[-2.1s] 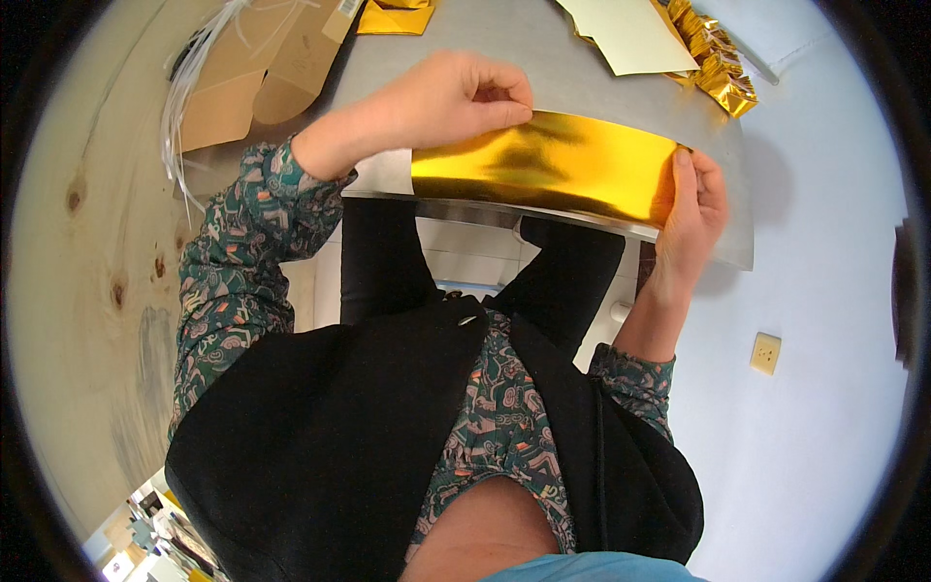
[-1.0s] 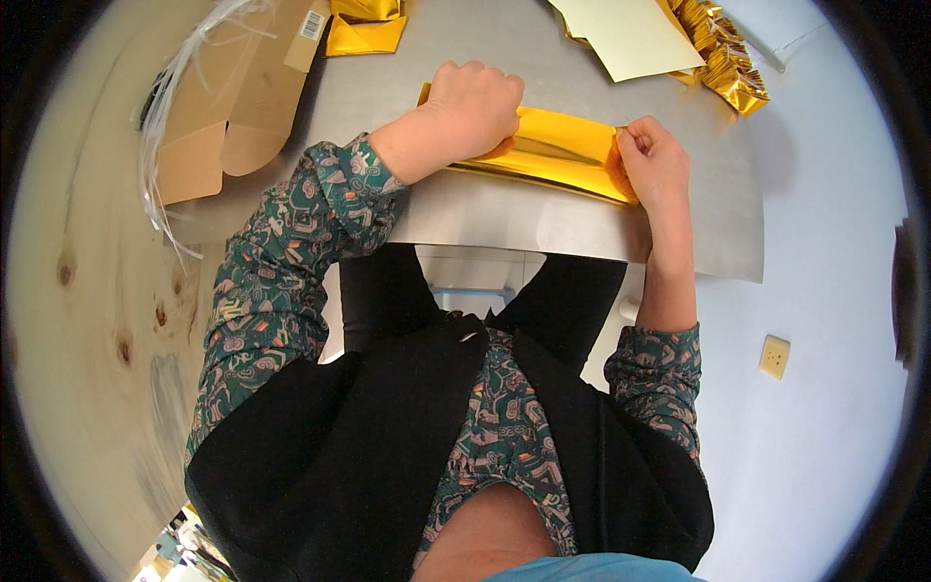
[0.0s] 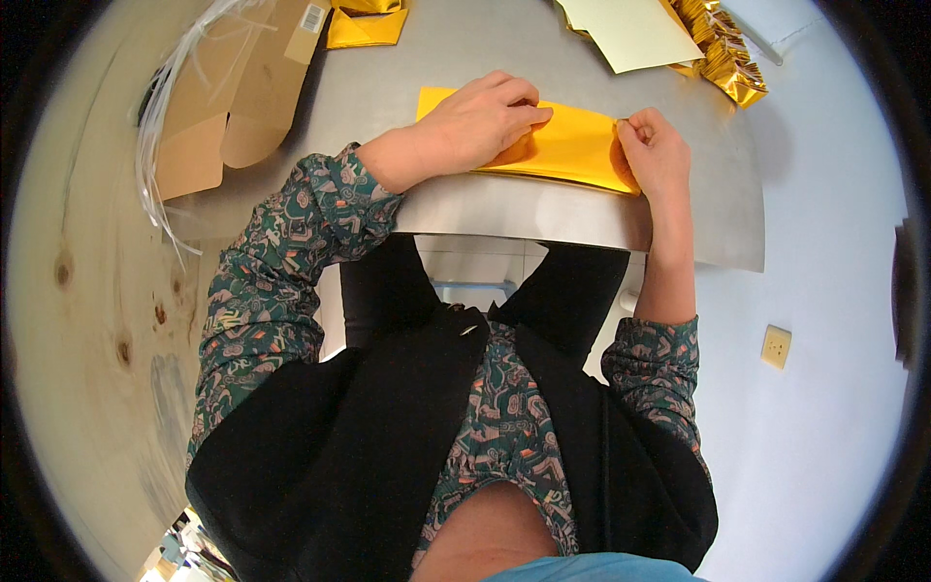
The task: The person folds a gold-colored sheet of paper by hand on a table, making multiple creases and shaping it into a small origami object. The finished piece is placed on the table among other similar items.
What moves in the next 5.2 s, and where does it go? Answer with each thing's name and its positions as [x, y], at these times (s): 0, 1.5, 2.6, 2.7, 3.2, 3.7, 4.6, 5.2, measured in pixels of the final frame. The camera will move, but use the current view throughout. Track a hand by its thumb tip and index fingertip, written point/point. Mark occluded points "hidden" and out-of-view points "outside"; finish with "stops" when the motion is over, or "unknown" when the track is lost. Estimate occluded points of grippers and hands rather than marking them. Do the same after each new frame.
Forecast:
gold foil paper sheet: [534, 141] [544, 138] [542, 141] [542, 143] [540, 144] [541, 141] [560, 137] [538, 126]
right hand: [624, 126]/[629, 133] [630, 124]/[641, 127] [511, 227]/[539, 158] [522, 229]/[553, 162] [600, 231]/[623, 183] [564, 134]/[566, 95] [551, 181]/[586, 98] [566, 128]/[568, 86]

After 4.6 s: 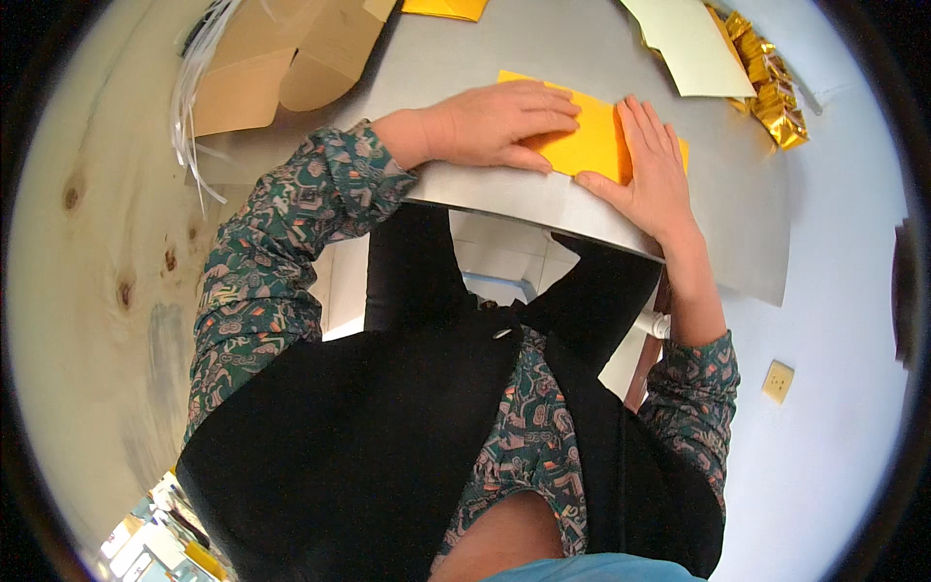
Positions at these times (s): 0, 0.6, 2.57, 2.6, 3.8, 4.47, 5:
gold foil paper sheet: [594, 135] [574, 120] [610, 95] [609, 95] [623, 127] [651, 35] [654, 80]
left hand: [541, 165]/[573, 123] [571, 214]/[591, 163] [594, 114]/[607, 75] [594, 115]/[607, 74] [585, 154]/[619, 129] [633, 42]/[639, 34] [613, 12]/[617, 1]
right hand: [577, 176]/[625, 102] [601, 127]/[610, 87] [593, 127]/[635, 67] [591, 129]/[637, 67] [708, 151]/[723, 129] [701, 147]/[681, 117] [697, 165]/[697, 159]

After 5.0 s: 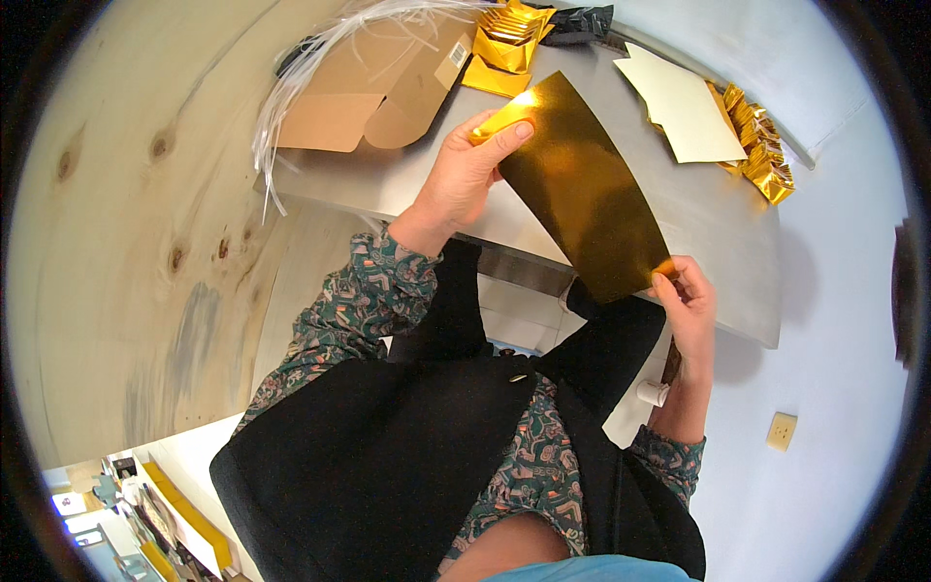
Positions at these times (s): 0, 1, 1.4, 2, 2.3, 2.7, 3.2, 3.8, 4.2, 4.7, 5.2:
gold foil paper sheet: [585, 189] [594, 202] [595, 203] [598, 210] [600, 213] [596, 220] [611, 218] [610, 216] [597, 209] [611, 215] [603, 215]
left hand: [519, 127]/[531, 113] [531, 119]/[545, 117] [522, 126]/[531, 119] [479, 128]/[490, 125] [478, 135]/[489, 132] [480, 142]/[491, 140] [527, 175]/[516, 166] [542, 195]/[548, 180] [547, 203]/[552, 187] [547, 216]/[560, 183] [533, 225]/[553, 183]
right hand: [654, 276]/[655, 269] [691, 277]/[690, 264] [700, 275]/[700, 261] [701, 261]/[702, 259] [704, 266]/[706, 262] [704, 257]/[704, 257] [704, 218]/[701, 218] [696, 212]/[698, 204] [639, 215]/[644, 193] [566, 270]/[553, 230] [559, 268]/[547, 228]

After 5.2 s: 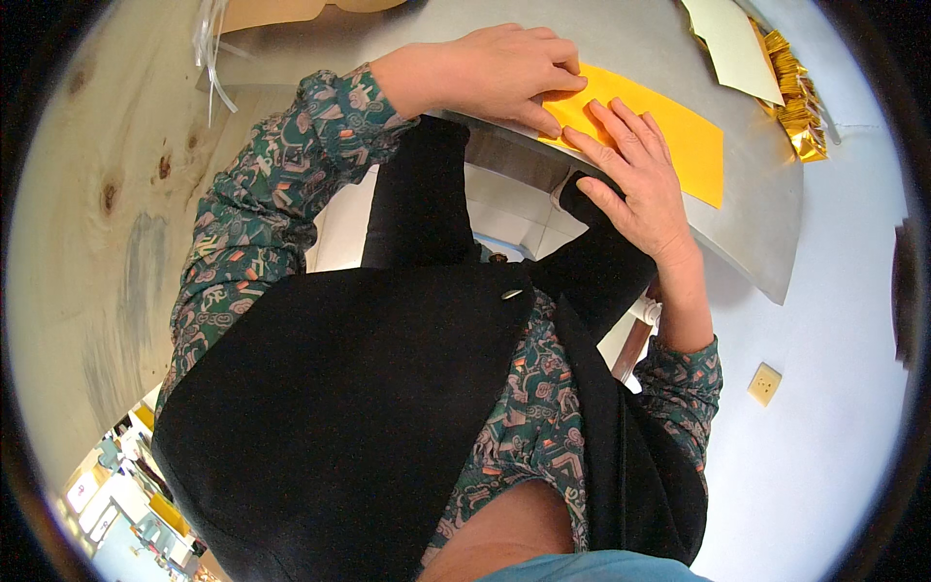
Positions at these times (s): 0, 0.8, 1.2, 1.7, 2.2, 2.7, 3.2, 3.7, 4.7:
left hand: [546, 123]/[575, 81] [533, 127]/[575, 78] [526, 126]/[574, 77] [531, 128]/[576, 77] [561, 171]/[579, 108] [540, 158]/[560, 99] [534, 149]/[565, 104] [536, 156]/[559, 99] [526, 162]/[562, 97]
right hand: [579, 179]/[571, 130] [555, 186]/[561, 135] [630, 199]/[637, 167] [703, 221]/[716, 197] [597, 190]/[607, 151] [640, 172]/[640, 158] [647, 129]/[648, 134] [645, 131]/[647, 138] [644, 136]/[646, 141]

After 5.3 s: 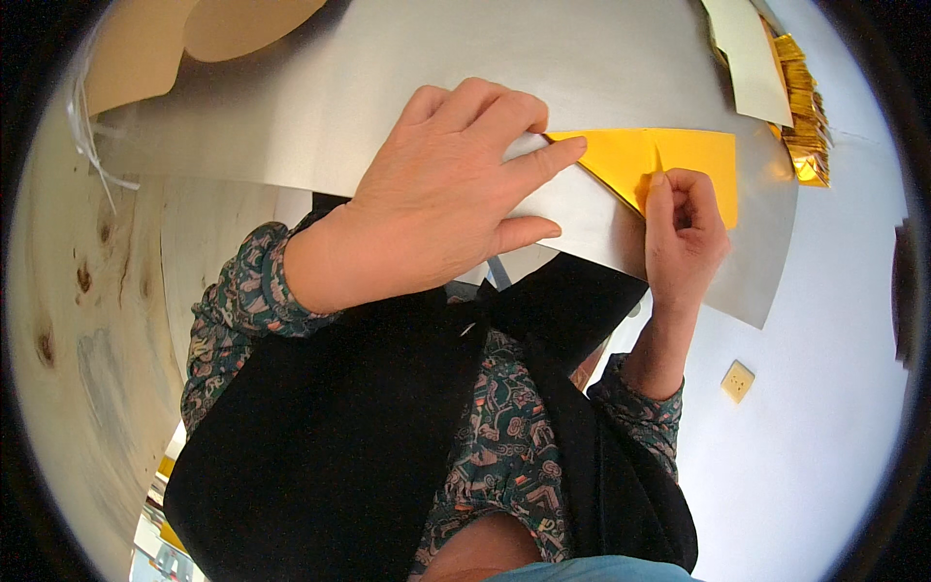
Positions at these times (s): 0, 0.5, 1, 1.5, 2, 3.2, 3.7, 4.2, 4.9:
left hand: [527, 225]/[579, 146] [534, 225]/[564, 150] [538, 225]/[569, 147] [543, 227]/[584, 143] [543, 214]/[569, 142] [513, 173]/[535, 116] [514, 166]/[535, 110] [600, 128]/[628, 126] [566, 117]/[600, 118]
right hand: [657, 176]/[660, 184] [652, 178]/[659, 189] [657, 176]/[665, 186] [660, 175]/[666, 185] [655, 174]/[664, 184] [641, 153]/[639, 131] [638, 149]/[636, 119] [639, 151]/[637, 122] [627, 183]/[635, 156]

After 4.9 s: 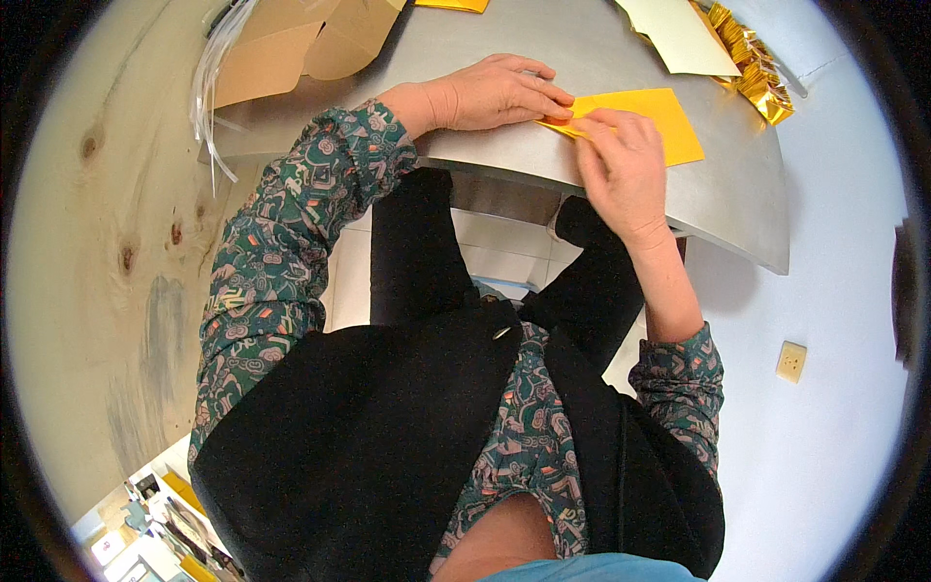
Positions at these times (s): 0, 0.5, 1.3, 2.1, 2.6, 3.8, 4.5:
gold foil paper sheet: [614, 128] [615, 128] [619, 124] [618, 129] [625, 129] [610, 100] [616, 111]
left hand: [535, 116]/[562, 111] [538, 115]/[561, 112] [539, 114]/[559, 113] [536, 122]/[577, 149] [531, 115]/[571, 140] [604, 198]/[638, 160] [587, 120]/[592, 104]
right hand: [586, 141]/[583, 117] [541, 158]/[543, 127] [599, 186]/[598, 155] [627, 189]/[623, 166] [633, 195]/[633, 172] [634, 115]/[640, 124] [612, 154]/[617, 116]

